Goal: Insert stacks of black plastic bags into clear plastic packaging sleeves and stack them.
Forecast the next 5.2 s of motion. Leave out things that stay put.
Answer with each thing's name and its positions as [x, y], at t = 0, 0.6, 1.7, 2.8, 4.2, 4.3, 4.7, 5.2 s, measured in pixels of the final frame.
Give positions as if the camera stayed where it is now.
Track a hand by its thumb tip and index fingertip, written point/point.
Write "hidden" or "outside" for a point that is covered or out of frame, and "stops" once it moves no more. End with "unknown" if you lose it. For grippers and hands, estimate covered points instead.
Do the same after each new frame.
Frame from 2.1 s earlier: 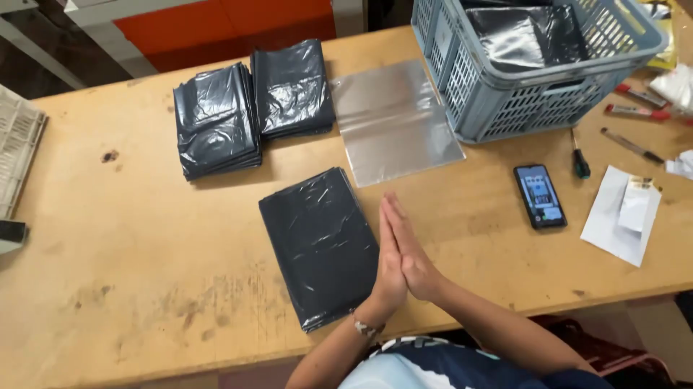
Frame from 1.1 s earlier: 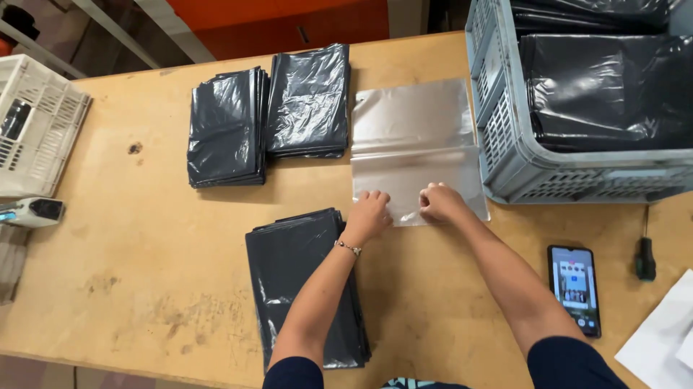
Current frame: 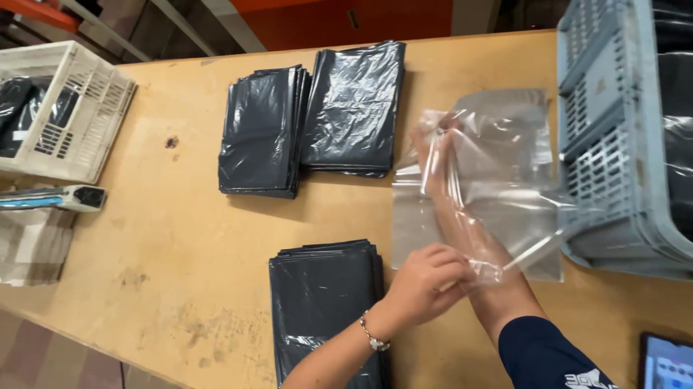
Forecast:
clear plastic sleeve: [482, 189] [498, 204] [497, 217] [397, 310] [316, 351] [318, 356] [331, 365] [331, 362]
black smartphone: [668, 365] [668, 365] [668, 365] [668, 365] [663, 386] [663, 384] outside outside
left hand: [474, 281]/[469, 278] [422, 145]/[414, 116] [441, 123]/[444, 129] [342, 276]/[349, 273] outside outside outside outside
right hand: [431, 134]/[444, 118] [434, 115]/[446, 120] [451, 124]/[464, 126] [372, 256]/[368, 242] outside outside outside outside

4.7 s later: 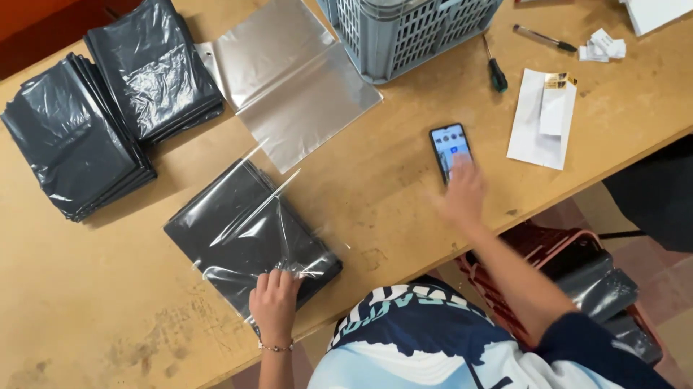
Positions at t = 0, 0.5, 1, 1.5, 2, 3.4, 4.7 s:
stack of folded black plastic bags: [252, 244] [252, 244] [252, 244] [252, 244] [252, 244] [252, 244] [268, 263]
clear plastic sleeve: [256, 232] [255, 230] [258, 226] [248, 222] [250, 219] [214, 241] [203, 167]
left hand: [302, 270]/[285, 288] [287, 269]/[275, 277] [225, 294]/[226, 297] [232, 299]/[232, 303] [249, 281]/[238, 294] [172, 323]/[159, 329] [188, 235]/[181, 234]
right hand: [422, 194]/[454, 154] [304, 255]/[317, 253] [353, 230]/[359, 225] [457, 156]/[446, 139] [283, 279]/[278, 249] [270, 183]/[283, 176] [253, 162]/[249, 161]

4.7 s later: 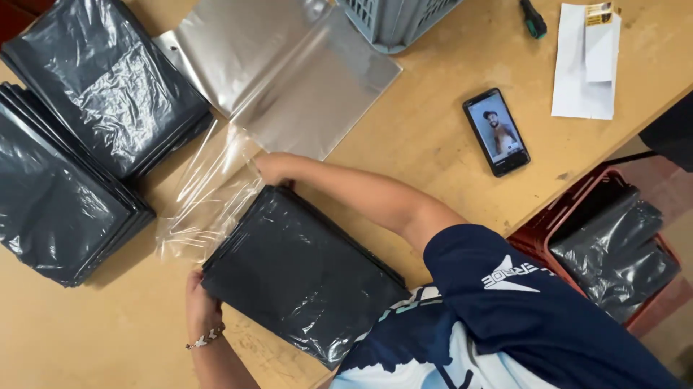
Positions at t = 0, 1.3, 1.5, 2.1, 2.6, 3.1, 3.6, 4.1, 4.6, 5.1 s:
stack of folded black plastic bags: [303, 276] [319, 264] [323, 263] [322, 261] [325, 262] [329, 270] [331, 272] [330, 283] [320, 275] [319, 268]
clear plastic sleeve: [211, 194] [234, 198] [236, 200] [245, 203] [238, 207] [246, 208] [255, 214] [271, 238] [257, 217] [260, 226]
left hand: [216, 275]/[209, 276] [219, 264]/[216, 274] [221, 258]/[216, 277] [240, 282]/[237, 279] [239, 274]/[235, 285] [227, 270]/[233, 281] [244, 270]/[244, 274] [247, 276]/[256, 268] [235, 292]/[241, 297] [242, 302]/[241, 303]
right hand: [266, 176]/[259, 174] [288, 188]/[303, 187] [291, 192]/[308, 182] [308, 172]/[312, 168] [303, 188]/[290, 185] [309, 199]/[301, 189] [302, 204]/[315, 205] [302, 220]/[311, 228] [308, 210]/[314, 208] [312, 202]/[323, 207]

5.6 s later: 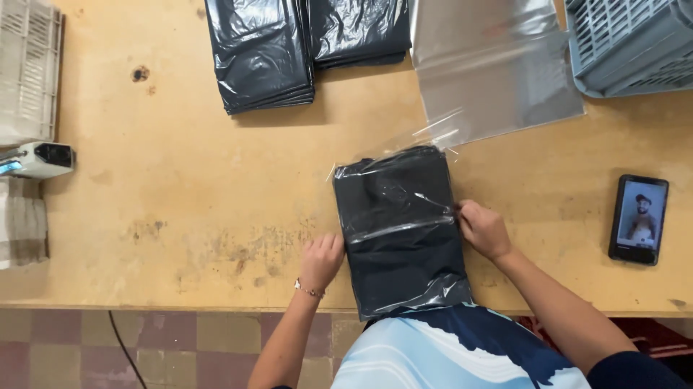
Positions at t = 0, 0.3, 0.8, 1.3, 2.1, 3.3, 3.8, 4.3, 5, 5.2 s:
stack of folded black plastic bags: [401, 231] [401, 230] [401, 227] [405, 245] [402, 245] [405, 247] [400, 227] [387, 180] [355, 176] [362, 184]
clear plastic sleeve: [394, 182] [392, 188] [392, 185] [400, 214] [395, 207] [404, 231] [400, 198] [389, 172] [361, 168] [367, 182]
left hand: [339, 239]/[337, 239] [343, 257]/[339, 258] [358, 194]/[349, 197] [378, 250]/[352, 223] [296, 156]/[308, 161] [373, 323]/[362, 291] [317, 246]/[320, 259] [279, 198]/[273, 225] [295, 259]/[285, 272] [346, 292]/[337, 299]
right hand: [457, 212]/[462, 215] [458, 224]/[461, 225] [424, 171]/[429, 170] [433, 233]/[448, 193] [437, 241]/[442, 197] [452, 295]/[458, 260] [478, 232]/[472, 229] [493, 152]/[489, 164] [454, 168]/[465, 170] [456, 222]/[461, 221]

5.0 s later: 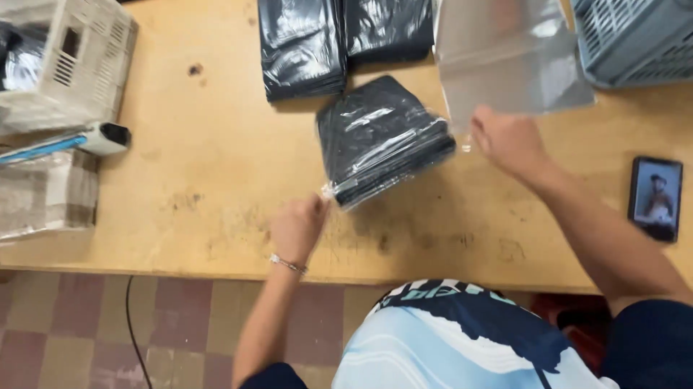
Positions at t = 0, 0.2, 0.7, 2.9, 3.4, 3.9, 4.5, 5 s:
stack of folded black plastic bags: [381, 140] [385, 159] [393, 175] [393, 175] [393, 175] [390, 180] [394, 177] [388, 180]
clear plastic sleeve: [384, 146] [389, 166] [391, 171] [353, 203] [353, 203] [357, 194] [388, 185] [394, 184]
small white paper label: hidden hidden hidden outside outside outside [506, 272] [425, 298]
left hand: [324, 205]/[315, 215] [366, 256]/[357, 261] [359, 284]/[357, 292] unknown
right hand: [472, 124]/[482, 127] [473, 193]/[478, 192] [487, 221]/[496, 218] outside outside outside [517, 264]/[506, 255] [437, 301]/[421, 280]

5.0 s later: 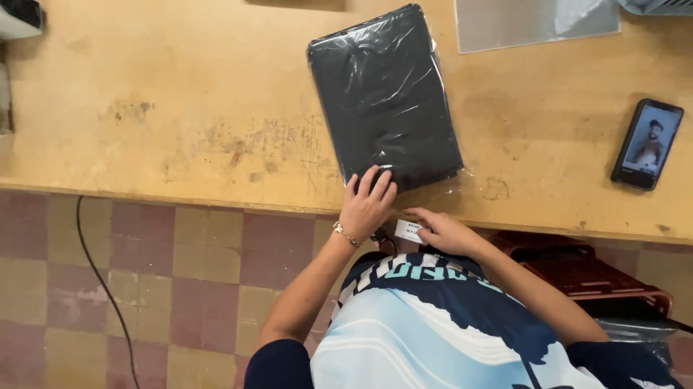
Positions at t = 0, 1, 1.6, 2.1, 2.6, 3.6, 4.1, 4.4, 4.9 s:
stack of folded black plastic bags: [384, 99] [385, 106] [391, 108] [213, 83] outside outside stops
clear plastic sleeve: [387, 107] [388, 114] [394, 118] [216, 89] outside outside stops
small white paper label: [409, 230] [361, 115] [361, 112] [164, 76] outside outside stops
stack of folded black plastic bags: outside outside outside outside outside outside outside outside [323, 6]
left hand: [391, 197]/[391, 186] [405, 208]/[398, 212] [374, 167]/[345, 171] [214, 141]/[206, 129] [96, 1]/outside outside [275, 74]/[259, 50] [294, 102]/[279, 79] [303, 95]/[301, 77]
right hand: [421, 233]/[405, 213] [389, 129]/[412, 97] [437, 118]/[440, 102] [239, 89]/[258, 58] outside outside [350, 52]/[360, 28] [374, 61]/[385, 48] [382, 41]/[380, 45]

